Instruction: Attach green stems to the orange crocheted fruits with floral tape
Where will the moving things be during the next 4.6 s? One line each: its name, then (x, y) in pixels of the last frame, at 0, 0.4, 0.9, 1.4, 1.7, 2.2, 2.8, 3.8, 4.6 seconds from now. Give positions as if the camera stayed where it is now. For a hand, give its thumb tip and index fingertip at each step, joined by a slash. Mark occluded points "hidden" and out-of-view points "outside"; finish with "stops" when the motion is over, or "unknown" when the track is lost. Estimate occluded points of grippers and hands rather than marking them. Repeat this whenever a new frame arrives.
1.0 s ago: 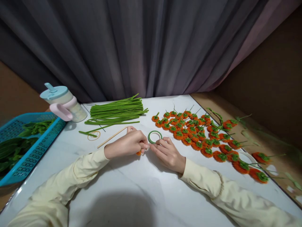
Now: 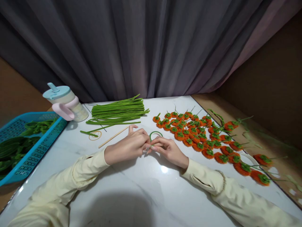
right hand: (151, 148)/(149, 147) (152, 147)/(150, 149) (161, 149)/(152, 149) (159, 149)/(151, 150) (157, 153)/(149, 152) (158, 150)/(150, 150) (156, 152)/(149, 151) (157, 148)/(151, 148) (156, 149)/(150, 148)

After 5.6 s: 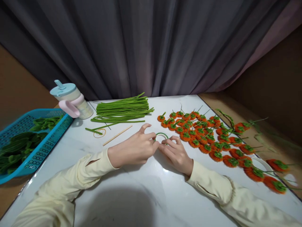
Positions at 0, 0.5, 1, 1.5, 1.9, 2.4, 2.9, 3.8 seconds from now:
right hand: (163, 148)/(156, 146) (160, 148)/(157, 147) (163, 149)/(157, 148) (161, 152)/(156, 150) (161, 150)/(156, 148) (162, 151)/(156, 149) (160, 152)/(157, 150) (157, 152)/(152, 151)

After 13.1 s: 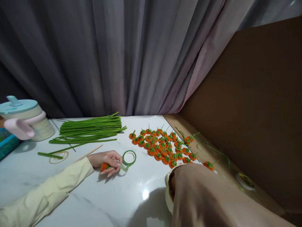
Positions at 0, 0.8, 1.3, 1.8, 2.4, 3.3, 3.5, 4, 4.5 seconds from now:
orange crocheted fruit with green stem: (105, 166) (104, 167) (104, 167) (107, 168) (110, 176) (110, 179) (109, 180) hidden hidden
left hand: (120, 166)/(117, 170) (119, 166)/(117, 170) (120, 166)/(118, 170) (123, 162)/(120, 168) (125, 165)/(122, 172) (126, 168)/(122, 174) (126, 166)/(122, 173) (127, 175)/(123, 182) (128, 179)/(122, 186)

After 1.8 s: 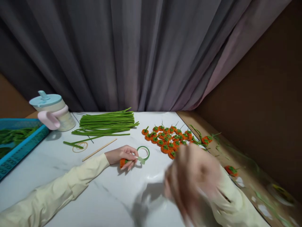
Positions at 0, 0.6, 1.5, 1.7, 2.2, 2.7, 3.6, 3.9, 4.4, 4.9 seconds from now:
green floral tape roll: (143, 153) (143, 153) (143, 153) (143, 153) (143, 153) (143, 153) (143, 153) (143, 153) (146, 182) (147, 184)
orange crocheted fruit with green stem: (123, 163) (127, 170) (126, 173) (125, 174) hidden hidden hidden hidden (121, 169) (128, 158)
left hand: (138, 158)/(135, 163) (141, 161)/(137, 167) (142, 164)/(137, 170) (142, 163)/(137, 169) (143, 171)/(138, 177) (144, 176)/(138, 181) (143, 180)/(137, 184) (144, 181)/(137, 185) (135, 163)/(131, 168) (135, 147)/(137, 151)
right hand: (159, 156)/(153, 161) (140, 163)/(140, 161) (139, 168)/(139, 173) (139, 167)/(138, 172) (142, 177)/(144, 179) (144, 182)/(144, 183) (148, 186)/(147, 187) (148, 188)/(148, 189) (154, 177)/(147, 177) (148, 154)/(139, 157)

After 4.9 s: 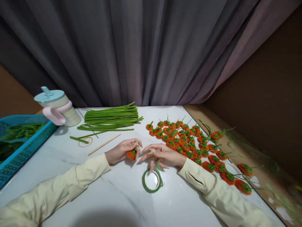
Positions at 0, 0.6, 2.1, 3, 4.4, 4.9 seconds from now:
orange crocheted fruit with green stem: (132, 154) (155, 145) (152, 152) (153, 153) hidden hidden
left hand: (139, 143)/(141, 147) (162, 139)/(161, 141) (154, 140)/(147, 144) (153, 146)/(148, 151) (209, 133)/(206, 131) (206, 139)/(204, 135)
right hand: (153, 150)/(143, 153) (155, 149)/(145, 140) (153, 160)/(145, 152) (153, 159)/(148, 154) outside outside

